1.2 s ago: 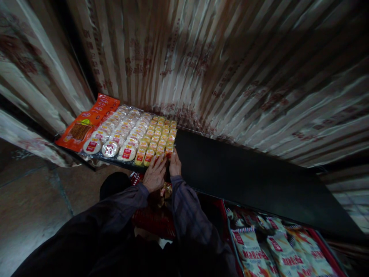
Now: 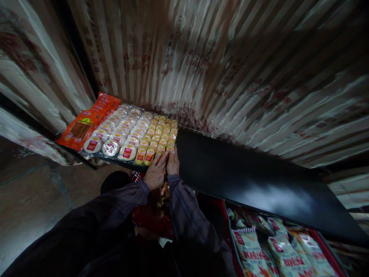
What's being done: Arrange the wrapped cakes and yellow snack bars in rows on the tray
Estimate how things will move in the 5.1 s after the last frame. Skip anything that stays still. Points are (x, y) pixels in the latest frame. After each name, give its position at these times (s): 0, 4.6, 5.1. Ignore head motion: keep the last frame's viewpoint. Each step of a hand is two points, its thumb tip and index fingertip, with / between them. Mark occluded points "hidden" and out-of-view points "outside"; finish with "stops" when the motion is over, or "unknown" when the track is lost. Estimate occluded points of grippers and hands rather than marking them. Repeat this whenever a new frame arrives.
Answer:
left hand: (167, 172)/(174, 161) (158, 204)/(156, 202) unknown
right hand: (174, 150)/(174, 147) (158, 202)/(157, 196) (157, 203)/(158, 199)

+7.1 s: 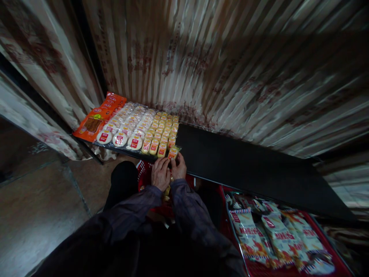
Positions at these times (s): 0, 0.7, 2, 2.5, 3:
yellow wrapped snack bar: (173, 153) (174, 151) (171, 147) (171, 144) (172, 142)
left hand: (167, 169)/(170, 160) (161, 169)/(168, 158) (162, 164)/(170, 155) (164, 164)/(171, 154) (164, 162)/(169, 152)
right hand: (173, 158)/(176, 152) (174, 154)/(177, 149) (177, 149)/(179, 144) (176, 144)/(177, 142) (174, 143)/(177, 140)

